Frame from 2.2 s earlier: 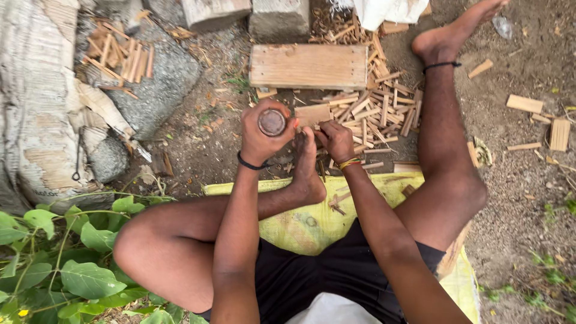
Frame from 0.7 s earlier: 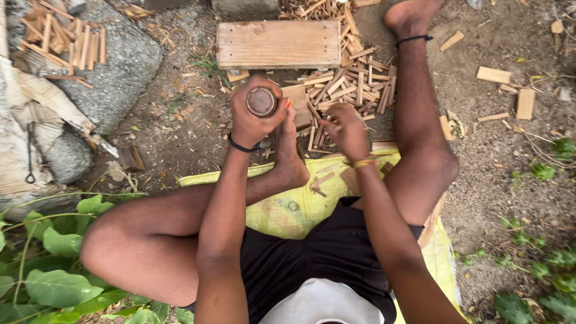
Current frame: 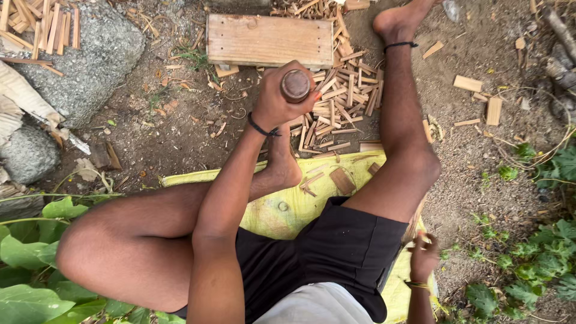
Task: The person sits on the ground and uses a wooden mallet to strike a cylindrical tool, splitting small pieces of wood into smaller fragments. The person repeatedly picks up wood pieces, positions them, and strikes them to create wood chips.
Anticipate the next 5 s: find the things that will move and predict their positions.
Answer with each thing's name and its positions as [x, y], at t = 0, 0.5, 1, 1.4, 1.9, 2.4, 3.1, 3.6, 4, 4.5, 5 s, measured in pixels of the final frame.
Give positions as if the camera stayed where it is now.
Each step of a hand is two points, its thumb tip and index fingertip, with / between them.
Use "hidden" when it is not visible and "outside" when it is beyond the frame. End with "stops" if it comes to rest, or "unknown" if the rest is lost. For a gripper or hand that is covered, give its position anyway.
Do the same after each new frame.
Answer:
chisel with round wooden handle: [295, 86] [305, 77] [309, 69] [299, 72] [305, 82] hidden hidden [291, 80] [295, 97] hidden hidden
wooden mallet: [413, 225] [407, 228] [483, 211] outside [395, 60] [373, 76] [364, 72] [504, 53] [483, 55] [333, 86] [321, 96]
left hand: [321, 92]/[311, 82] [323, 88]/[310, 76] [324, 84]/[314, 61] [319, 83]/[306, 70] [320, 92]/[310, 79] [317, 92]/[308, 61] [305, 108]/[295, 89] [319, 89]/[310, 81] [312, 108]/[304, 91] [300, 118]/[296, 87] [310, 120]/[306, 89]
right hand: [420, 229]/[427, 230] [385, 241]/[404, 233] [448, 211]/[455, 217] [501, 146]/[521, 141] [420, 107]/[490, 54] [413, 123]/[462, 57] [388, 113]/[432, 52] [432, 106]/[504, 68] [410, 114]/[470, 73] [369, 132]/[404, 86] [372, 136]/[398, 96]

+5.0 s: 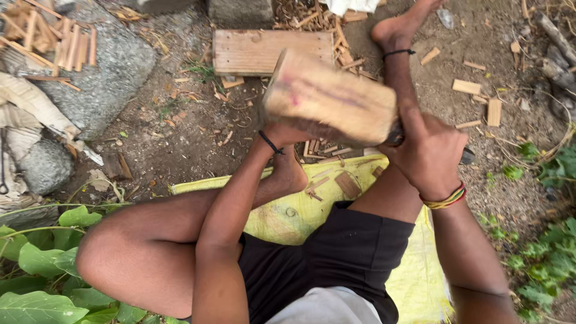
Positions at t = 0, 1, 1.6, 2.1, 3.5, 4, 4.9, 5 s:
chisel with round wooden handle: hidden [278, 100] [234, 108] [191, 110] [230, 120] [240, 115] [261, 115] [274, 121]
wooden mallet: [333, 101] [466, 228] [445, 231] stops
small flat wood piece: [376, 151] [376, 151] [376, 151] [376, 151] hidden [351, 130] [292, 110] [294, 111]
left hand: [316, 134]/[312, 105] [298, 99]/[291, 96] [256, 97]/[241, 94] [220, 99]/[206, 96] [258, 101]/[243, 97] [264, 104]/[253, 99] [286, 106]/[274, 99] [298, 113]/[284, 104]
right hand: [378, 145]/[401, 105] [442, 261]/[466, 264] [353, 129]/[350, 114] [294, 132]/[298, 127] [375, 139]/[375, 139] [361, 129]/[360, 120] [297, 114]/[296, 106] [298, 114]/[296, 105]

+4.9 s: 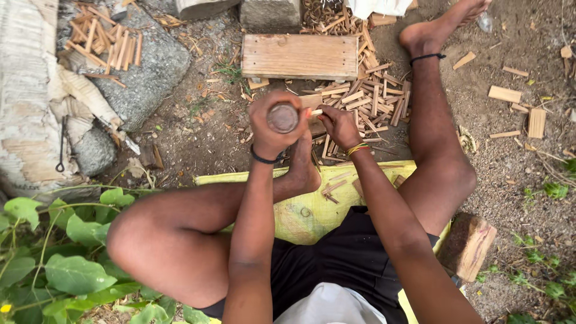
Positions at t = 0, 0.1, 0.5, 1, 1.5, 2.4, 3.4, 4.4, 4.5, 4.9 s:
chisel with round wooden handle: [283, 118] [295, 124] [299, 133] [305, 126] [314, 108] [342, 105] [361, 88] [347, 65] [352, 68] [355, 60]
wooden mallet: [467, 248] [467, 248] [467, 248] [467, 248] [467, 248] [470, 258] [502, 258] [530, 189] [536, 177] [568, 98]
left hand: [308, 110]/[296, 103] [319, 117]/[305, 109] [323, 127]/[311, 121] [326, 124]/[315, 115] [340, 109]/[331, 99] [362, 112]/[353, 95] [386, 102]/[383, 73] [364, 83]/[360, 55] [366, 84]/[363, 52] [371, 81]/[369, 49]
right hand: [321, 117]/[321, 109] [322, 117]/[320, 108] [320, 119]/[319, 108] [321, 117]/[318, 106] [457, 167]/[460, 160] [445, 269]/[492, 284] [461, 266]/[486, 263] unknown

